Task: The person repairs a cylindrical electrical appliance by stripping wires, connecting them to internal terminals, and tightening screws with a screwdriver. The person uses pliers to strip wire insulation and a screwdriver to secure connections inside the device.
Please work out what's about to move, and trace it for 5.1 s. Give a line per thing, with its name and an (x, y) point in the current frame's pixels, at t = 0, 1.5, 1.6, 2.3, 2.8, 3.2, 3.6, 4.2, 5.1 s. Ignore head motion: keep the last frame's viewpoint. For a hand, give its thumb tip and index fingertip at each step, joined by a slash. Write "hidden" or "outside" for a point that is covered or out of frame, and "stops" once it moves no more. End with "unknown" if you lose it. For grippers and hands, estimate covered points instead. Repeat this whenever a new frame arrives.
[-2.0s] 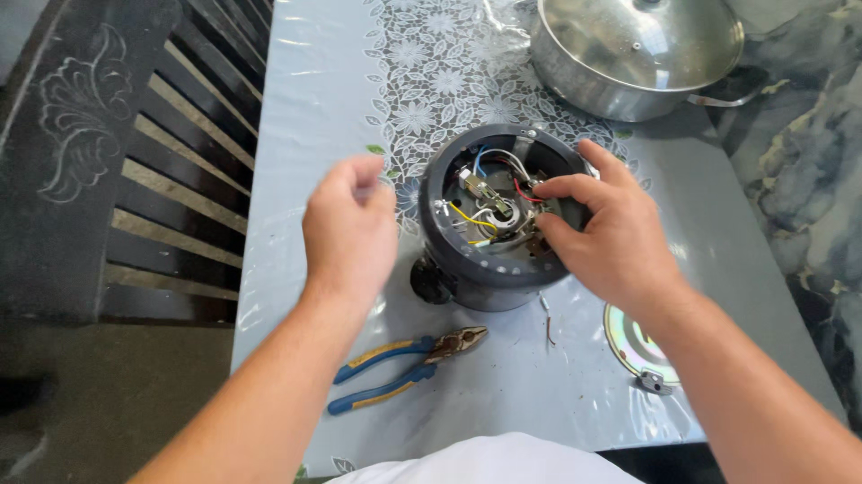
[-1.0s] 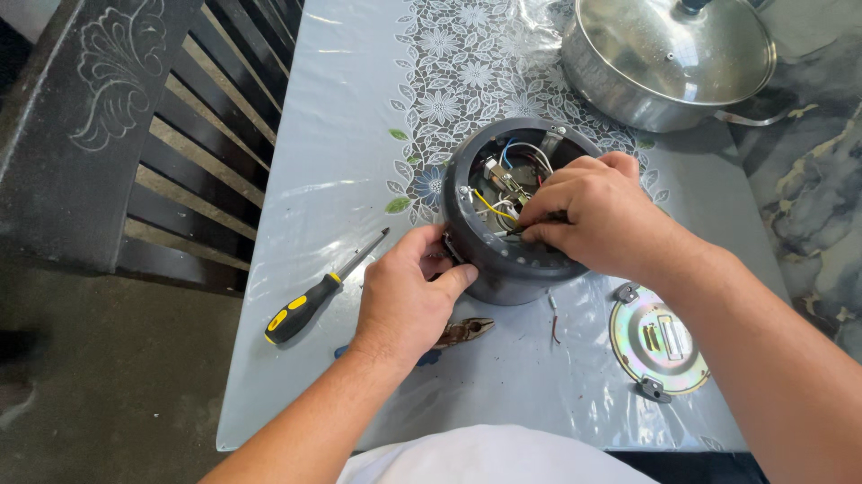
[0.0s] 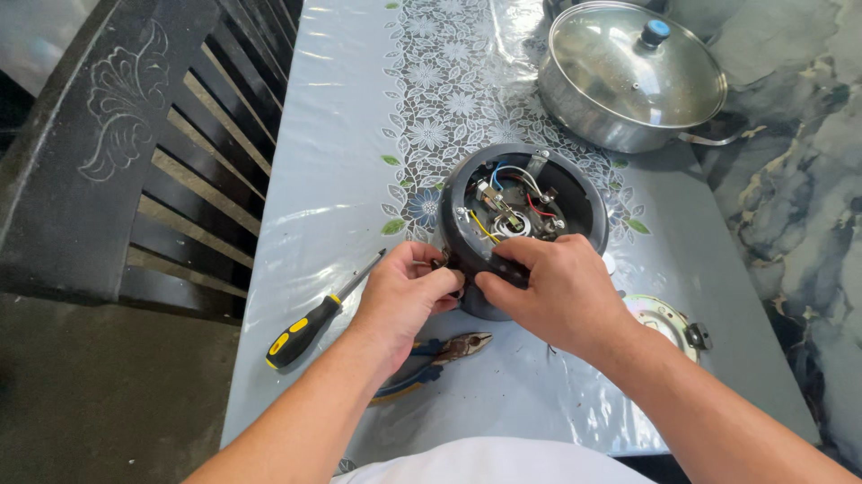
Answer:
black power socket with wires: (442, 265) (426, 254) (426, 257) (447, 273) (447, 264) (436, 241) (448, 257) (430, 250) (430, 243)
left hand: (460, 273)/(448, 260) (443, 274)/(443, 257) (453, 277)/(446, 260) (455, 274)/(444, 267) (453, 262)/(443, 249) (455, 262)/(440, 248) (448, 258)/(439, 240) (444, 264)/(425, 226) (429, 284)/(426, 270)
right hand: (486, 279)/(500, 264) (482, 288)/(495, 256) (480, 292)/(496, 257) (481, 302)/(507, 274) (488, 293)/(518, 269) (485, 288)/(512, 263) (484, 290)/(511, 267) (482, 287)/(483, 235) (482, 284)/(487, 236)

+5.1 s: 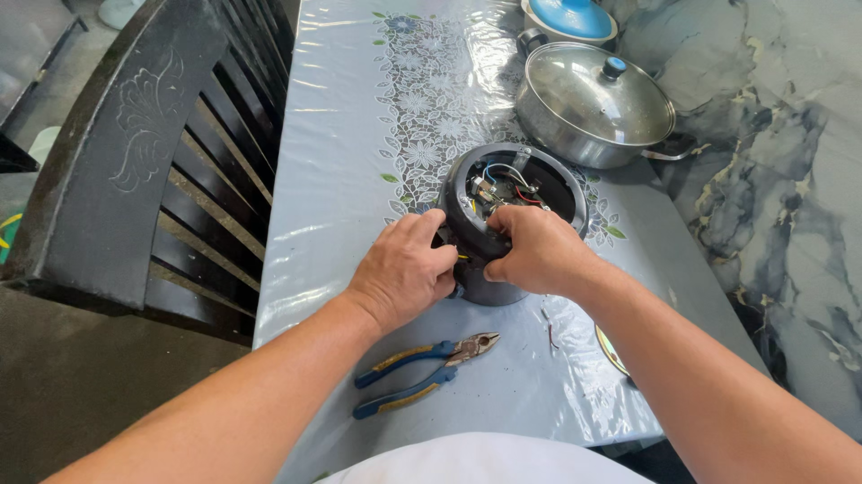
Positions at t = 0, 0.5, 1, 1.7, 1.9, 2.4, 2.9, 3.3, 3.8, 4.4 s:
short dark wire with white sleeve: hidden hidden hidden hidden hidden hidden hidden (431, 285) (452, 300) (450, 293)
black power socket with wires: (444, 242) (435, 246) (445, 244) (440, 241) (436, 240) (440, 245) (422, 251) (433, 263) stops
left hand: (444, 280)/(441, 266) (426, 284)/(420, 277) (463, 275)/(451, 267) (455, 272)/(446, 267) (456, 267)/(447, 267) (454, 266)/(455, 260) (434, 300)/(438, 288) (412, 288)/(422, 264) (425, 263)/(425, 266) (423, 262)/(425, 268)
right hand: (492, 278)/(492, 236) (490, 277)/(490, 233) (489, 277)/(490, 235) (483, 275)/(484, 234) (484, 278)/(484, 237) (493, 278)/(474, 226) (471, 245)/(490, 232) (449, 303)/(446, 294) (468, 315)/(465, 311) (466, 298)/(455, 310)

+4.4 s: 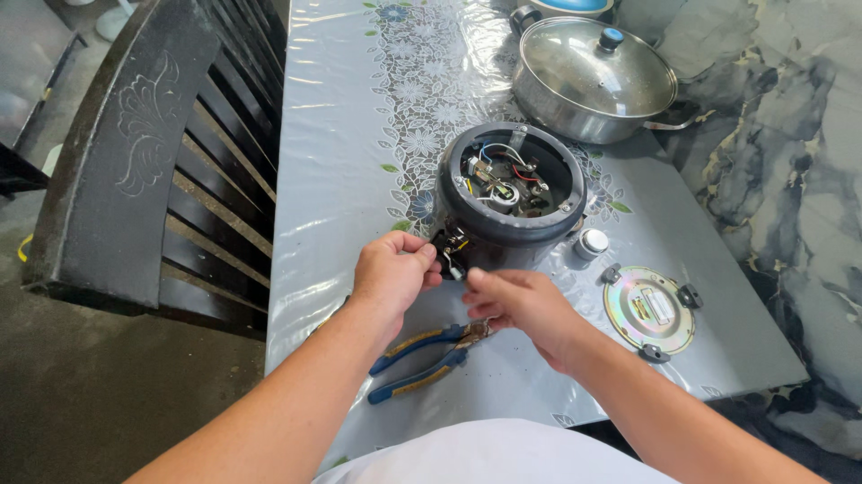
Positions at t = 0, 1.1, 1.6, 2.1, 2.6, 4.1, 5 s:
black and yellow screwdriver: (341, 309) (341, 309) (341, 309) (341, 309) (341, 309) (359, 356) (372, 349)
left hand: (431, 246)/(434, 252) (430, 251)/(433, 258) (433, 250)/(435, 257) (435, 254)/(438, 260) (432, 256)/(436, 260) (395, 334)/(387, 328) (406, 334)/(392, 329)
right hand: (476, 277)/(466, 291) (525, 268)/(480, 283) (471, 289)/(473, 290) (463, 279)/(455, 273) (458, 278)/(449, 275) (448, 267)/(443, 257) (442, 272)/(441, 256)

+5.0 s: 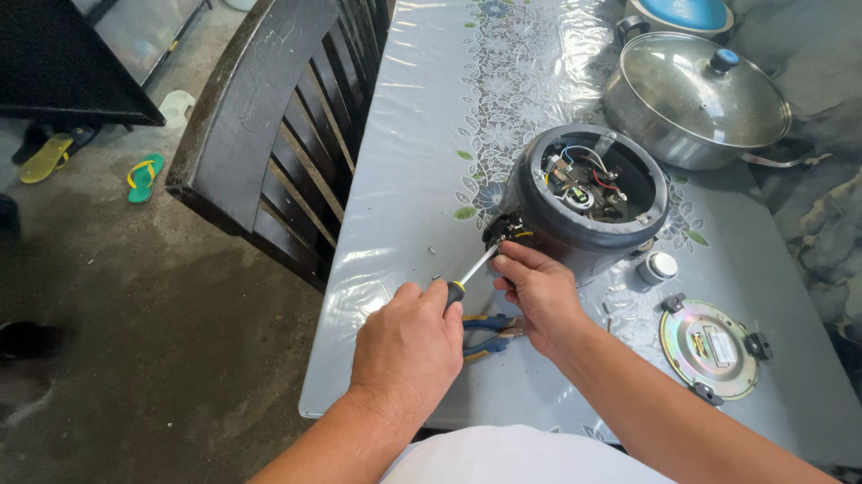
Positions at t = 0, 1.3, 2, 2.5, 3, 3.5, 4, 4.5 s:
black and yellow screwdriver: (451, 293) (455, 284) (466, 300) (470, 308) stops
black power socket with wires: (497, 230) (502, 216) (508, 213) (508, 219) stops
left hand: (457, 309)/(443, 302) (456, 310)/(443, 277) (492, 307)/(458, 310) (477, 312)/(456, 332) (459, 294)/(468, 342) (488, 313)/(462, 331) (468, 299)/(474, 339) (472, 293)/(455, 345)
right hand: (498, 262)/(498, 247) (516, 220)/(492, 223) (521, 220)/(497, 223) (520, 227)/(501, 231) (520, 228)/(501, 232) (521, 227)/(497, 236) (524, 231)/(508, 238) (522, 232)/(505, 240)

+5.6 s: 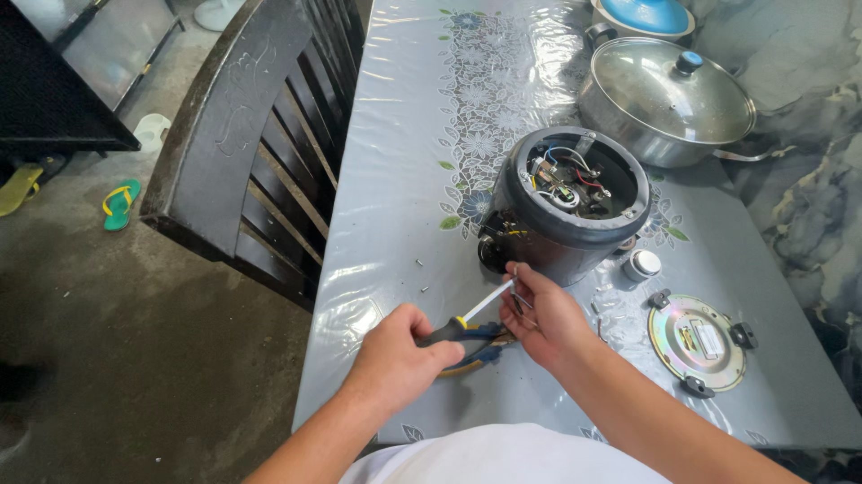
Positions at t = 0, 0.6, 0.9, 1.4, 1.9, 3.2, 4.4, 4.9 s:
black and yellow screwdriver: (448, 332) (420, 319) (398, 326) stops
short dark wire with silver terminal: (599, 327) (599, 327) (599, 327) (599, 327) (599, 327) hidden hidden (590, 311)
short dark wire with white sleeve: (520, 298) (555, 332) (549, 337) (536, 321) (541, 336) (561, 322) (574, 323) (574, 335)
left hand: (460, 350)/(427, 339) (431, 332)/(416, 315) (517, 319)/(529, 297) (527, 313)/(529, 312) (526, 346)/(526, 350) (560, 308)/(557, 310) (513, 299)/(516, 297) (536, 304)/(534, 303)
right hand: (523, 266)/(508, 267) (548, 304)/(538, 305) (538, 319)/(530, 324) (539, 320)/(532, 327) (543, 342)/(543, 355) (570, 314)/(560, 320) (574, 310)/(575, 312) (593, 319)/(599, 322)

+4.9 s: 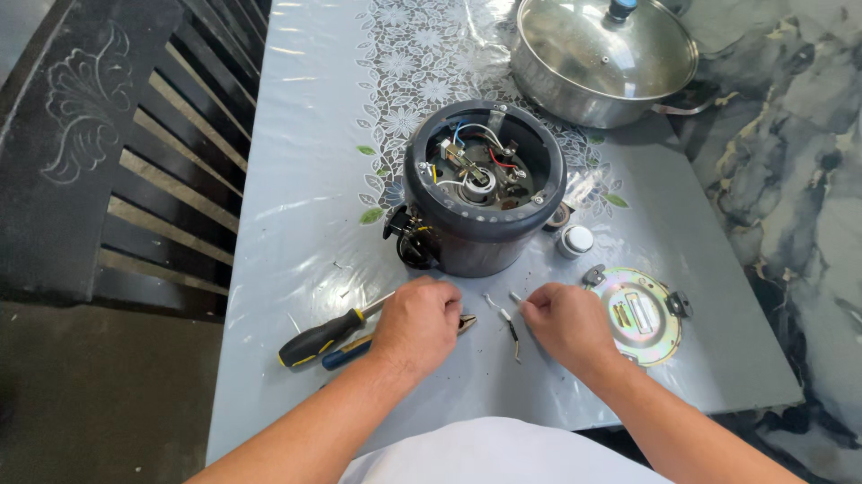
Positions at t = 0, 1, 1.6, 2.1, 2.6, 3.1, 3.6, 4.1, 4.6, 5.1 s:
blue and yellow pliers: (370, 344) (409, 345) (405, 338) (391, 337) (395, 340) (393, 340) (392, 344) (393, 347) (334, 243) (357, 223)
short dark wire with silver terminal: (519, 300) (475, 306) (486, 312) (457, 293) (436, 299) (434, 303) (431, 304) (437, 310) (442, 326) (429, 324)
left hand: (458, 303)/(457, 300) (392, 404)/(389, 355) (388, 366)/(391, 358) (386, 391)/(421, 357) (387, 390)/(421, 362) (383, 391)/(403, 372) (420, 358)/(401, 389) (421, 372)/(391, 394) (353, 262)/(308, 249) (371, 254)/(334, 220)
right hand: (525, 306)/(533, 307) (480, 316)/(476, 306) (494, 317)/(487, 314) (473, 304)/(467, 294) (445, 303)/(440, 294) (444, 307)/(439, 298) (442, 309)/(437, 300) (443, 324)/(440, 311) (453, 315)/(450, 309) (450, 311)/(449, 296)

